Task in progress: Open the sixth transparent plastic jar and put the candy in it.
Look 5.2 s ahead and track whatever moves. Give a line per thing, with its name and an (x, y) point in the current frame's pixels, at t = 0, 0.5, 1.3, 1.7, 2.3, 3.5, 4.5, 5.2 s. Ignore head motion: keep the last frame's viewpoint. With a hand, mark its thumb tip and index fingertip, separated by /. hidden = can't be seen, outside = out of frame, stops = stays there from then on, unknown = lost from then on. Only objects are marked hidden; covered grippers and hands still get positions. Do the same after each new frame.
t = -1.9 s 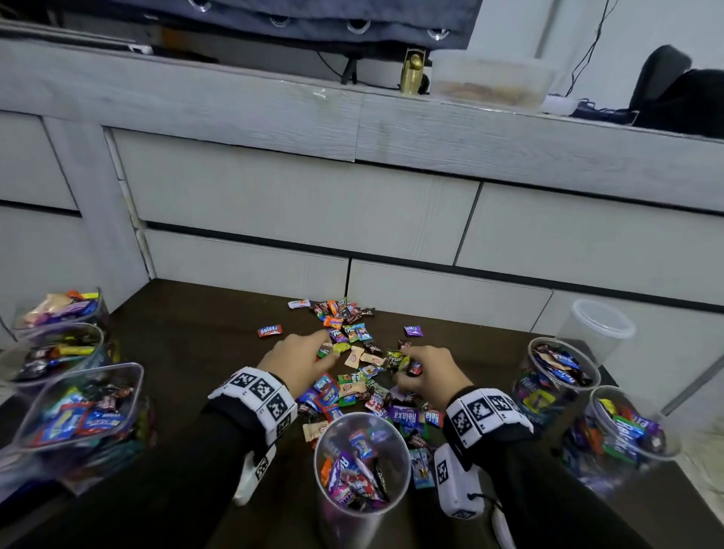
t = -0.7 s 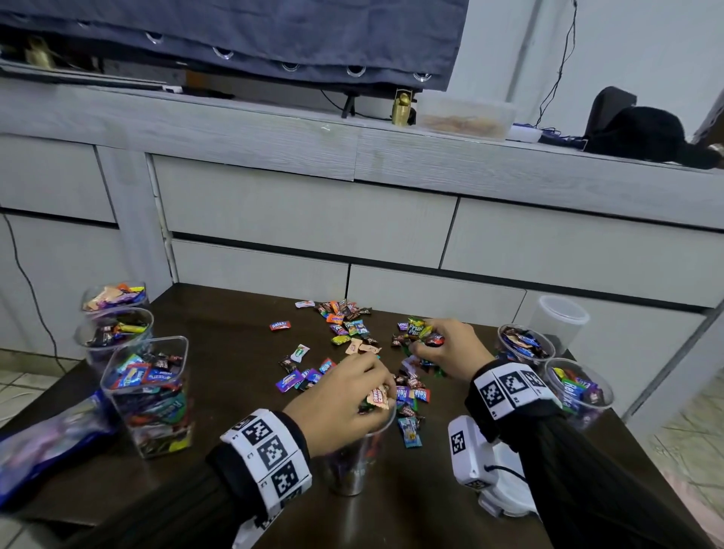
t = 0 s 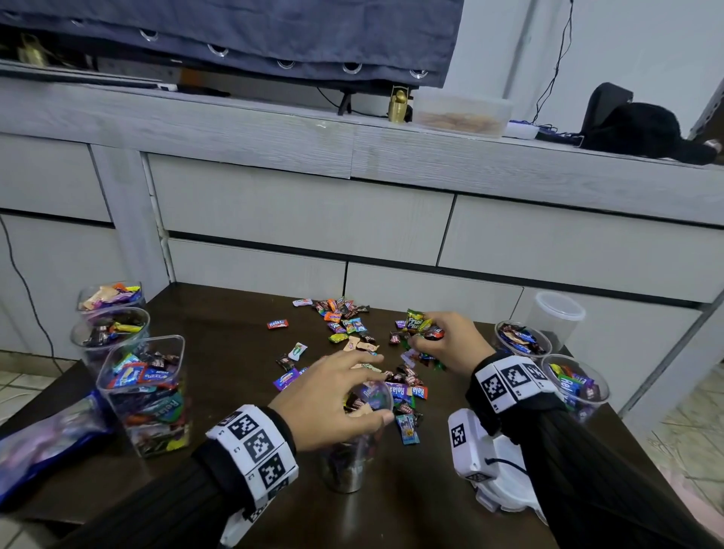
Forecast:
clear round plastic jar: (352, 448) (351, 431) (351, 439) (352, 437) (352, 424) (354, 418) (356, 419) (363, 425)
handful of wrapped candies: (421, 327) (372, 337) (348, 380) (354, 397) hidden hidden hidden hidden
left hand: (390, 414)/(390, 374) (364, 447)/(355, 332) (366, 434)/(362, 354) (365, 433)/(361, 358) (360, 446)/(359, 367) (359, 430)/(360, 358) (365, 433)/(362, 359) (375, 437)/(372, 356)
right hand: (407, 337)/(412, 340) (360, 353)/(364, 354) (336, 399)/(333, 379) (346, 376)/(334, 374) (385, 341)/(371, 334) (368, 402)/(376, 375) (377, 361)/(360, 348) (354, 371)/(349, 367)

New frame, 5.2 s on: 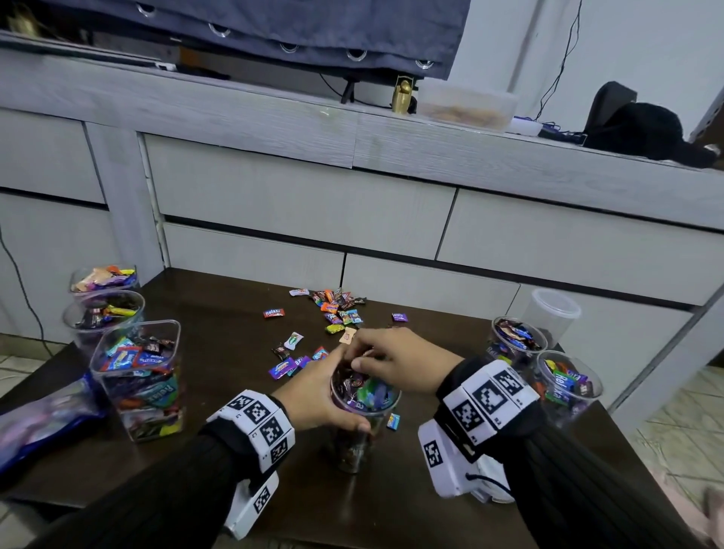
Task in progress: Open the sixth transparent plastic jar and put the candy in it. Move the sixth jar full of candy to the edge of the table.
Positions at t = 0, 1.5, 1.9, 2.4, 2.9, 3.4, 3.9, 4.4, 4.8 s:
clear round plastic jar: (359, 415) (382, 435) (449, 400) (468, 359) stops
clear round plastic jar: (547, 318) (547, 318) (547, 318) (547, 318) (547, 318) (535, 309) (469, 242) (352, 415) (337, 442)
round translucent clip lid: (557, 302) (557, 302) (557, 302) (557, 302) (550, 298) (544, 295) (486, 212) (368, 359) (354, 388)
left hand: (371, 427)/(370, 347) (365, 470)/(384, 386) (342, 420)/(319, 368) (343, 406)/(313, 360) (350, 387)/(326, 343) (351, 387)/(327, 344) (358, 359)/(337, 319) (356, 426)/(359, 343) (344, 446)/(363, 374)
right hand: (352, 361)/(347, 357) (370, 427)/(369, 366) (442, 378)/(440, 332) (471, 302)/(491, 284) (529, 307)/(554, 294) (523, 311)/(560, 292) (474, 236)/(497, 206) (368, 397)/(373, 347) (354, 434)/(350, 368)

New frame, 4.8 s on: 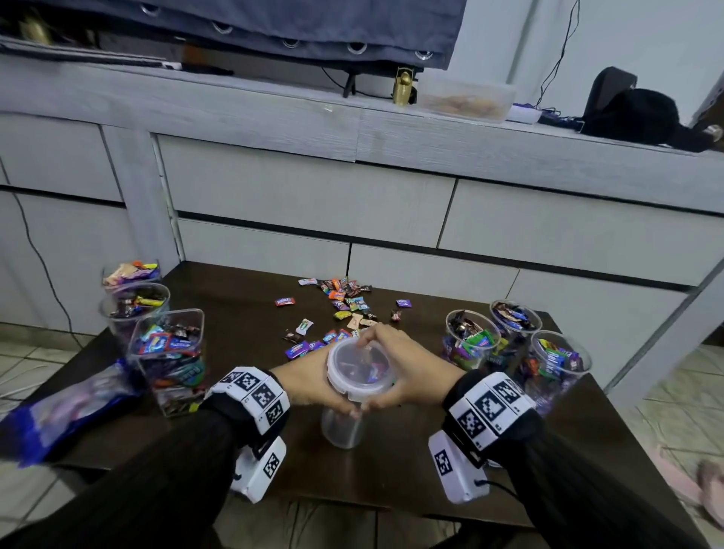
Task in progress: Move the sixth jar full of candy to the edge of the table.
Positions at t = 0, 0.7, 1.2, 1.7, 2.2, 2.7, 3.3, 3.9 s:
clear round plastic jar: (348, 410) (348, 406) (353, 401) (350, 389) (351, 394) stops
round translucent clip lid: (362, 366) (356, 355) (359, 359) (355, 350) (359, 352) stops
left hand: (354, 416)/(370, 355) (357, 408)/(360, 349) (363, 413)/(363, 350) (368, 399)/(353, 337) (362, 401)/(357, 338) (363, 408)/(356, 340) (363, 409)/(364, 345) (360, 408)/(366, 353)
right hand: (363, 405)/(358, 348) (361, 378)/(356, 375) (374, 331)/(382, 344) (359, 339)/(381, 363) (369, 328)/(386, 368) (365, 332)/(392, 351) (367, 339)/(369, 337) (367, 352)/(397, 375)

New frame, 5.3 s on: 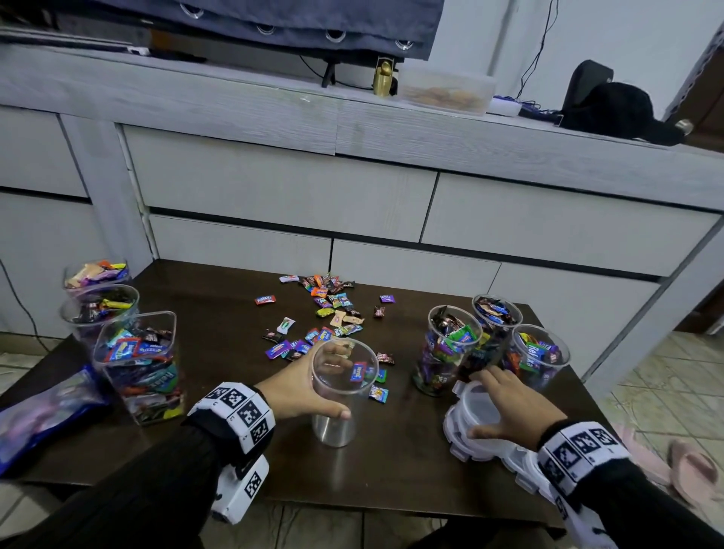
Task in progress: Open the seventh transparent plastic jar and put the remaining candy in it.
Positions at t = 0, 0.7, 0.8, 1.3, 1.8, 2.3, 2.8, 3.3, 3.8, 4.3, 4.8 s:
pile of wrapped candies: (331, 314) (331, 314) (331, 314) (321, 309) (315, 321) (325, 324) (325, 290) stops
handful of wrapped candies: hidden hidden hidden hidden hidden hidden (297, 287) (350, 289) (358, 309) (359, 352) (364, 338)
handful of wrapped candies: hidden hidden hidden hidden hidden hidden (358, 308) (381, 320) (384, 328) (385, 324) (391, 320)
left hand: (347, 417)/(347, 352) (314, 362)/(294, 336) (317, 384)/(287, 336) (320, 375)/(301, 327) (318, 365)/(314, 325) (315, 346)/(305, 336) (308, 291)/(302, 301) (363, 294)/(361, 302) (368, 313)/(361, 324) (366, 353)/(357, 348) (365, 339)/(360, 329)
right hand: (462, 432)/(466, 377) (372, 409)/(395, 366) (365, 402)/(394, 359) (336, 356)/(350, 323) (318, 356)/(320, 327) (350, 344)/(337, 332) (353, 313)/(344, 305) (375, 329)/(363, 315) (389, 338)/(369, 320) (396, 336)/(373, 318) (398, 329)/(379, 313)

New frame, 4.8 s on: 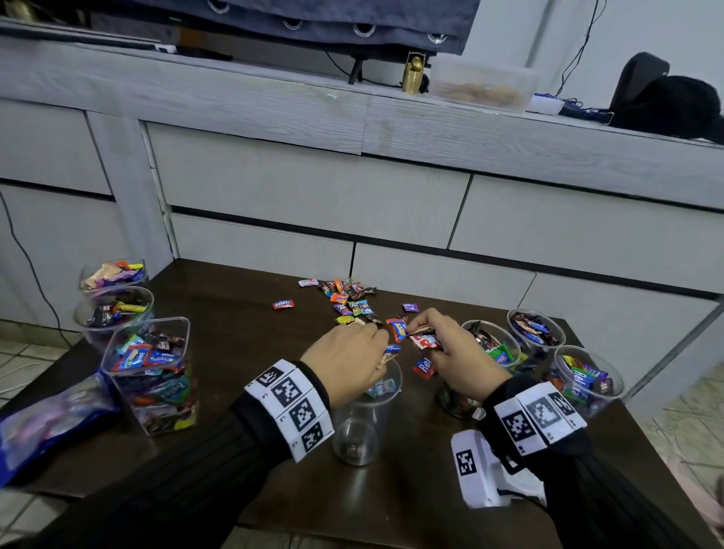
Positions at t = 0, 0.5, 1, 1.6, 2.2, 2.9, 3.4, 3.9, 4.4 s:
pile of wrapped candies: (347, 300) (347, 300) (347, 300) (347, 300) (347, 300) (347, 300) (345, 297) (346, 325) (354, 350)
handful of wrapped candies: (388, 354) (382, 384) hidden hidden hidden hidden hidden hidden hidden
handful of wrapped candies: (419, 336) (417, 329) (388, 350) hidden hidden hidden hidden hidden hidden
left hand: (390, 356)/(384, 345) (375, 383)/(382, 354) (372, 421)/(370, 328) (370, 427)/(379, 351) (308, 368)/(302, 355) (321, 291)/(295, 279) (342, 296)/(338, 280) (350, 344)/(343, 317) (353, 370)/(350, 338)
right hand: (426, 346)/(406, 327) (421, 338)/(406, 320) (391, 358)/(370, 344) (350, 383)/(350, 379) (387, 398)/(403, 365) (380, 302)/(412, 298) (337, 306)/(344, 282) (348, 338)/(347, 322) (355, 368)/(356, 340)

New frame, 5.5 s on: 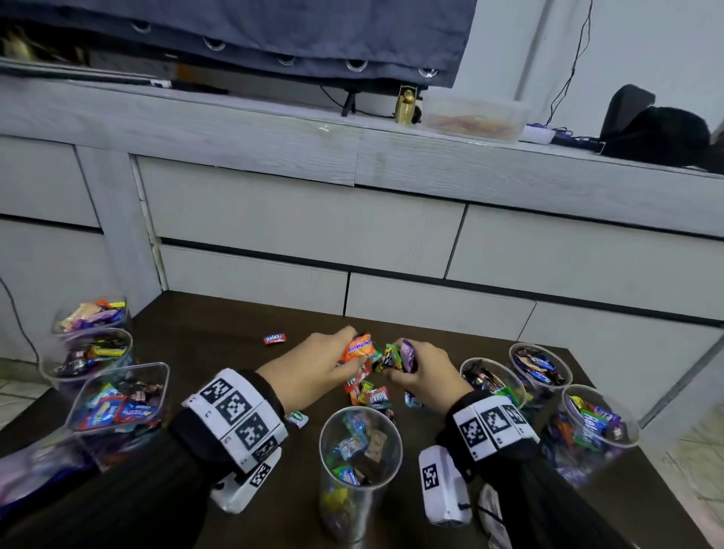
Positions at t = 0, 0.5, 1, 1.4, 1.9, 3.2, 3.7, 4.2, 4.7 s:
pile of wrapped candies: (369, 394) (369, 394) (369, 394) (369, 394) (369, 394) (369, 394) (356, 367) (332, 378) (354, 389)
handful of wrapped candies: (359, 350) (376, 442) (359, 443) hidden hidden hidden hidden hidden hidden
handful of wrapped candies: (397, 357) (408, 366) (400, 359) (354, 387) (348, 431) hidden hidden hidden hidden
left hand: (368, 357)/(362, 351) (367, 447)/(374, 415) (381, 466)/(367, 420) (352, 507)/(361, 420) (353, 499)/(363, 416) (324, 400)/(316, 372) (309, 348)/(282, 331) (321, 400)/(326, 365) (317, 400)/(320, 379)
right hand: (381, 369)/(390, 364) (392, 378)/(408, 376) (378, 376)/(391, 372) (336, 402)/(338, 385) (344, 442)/(326, 411) (355, 413)/(373, 376) (357, 391)/(399, 343) (336, 398)/(327, 373) (344, 431)/(354, 371)

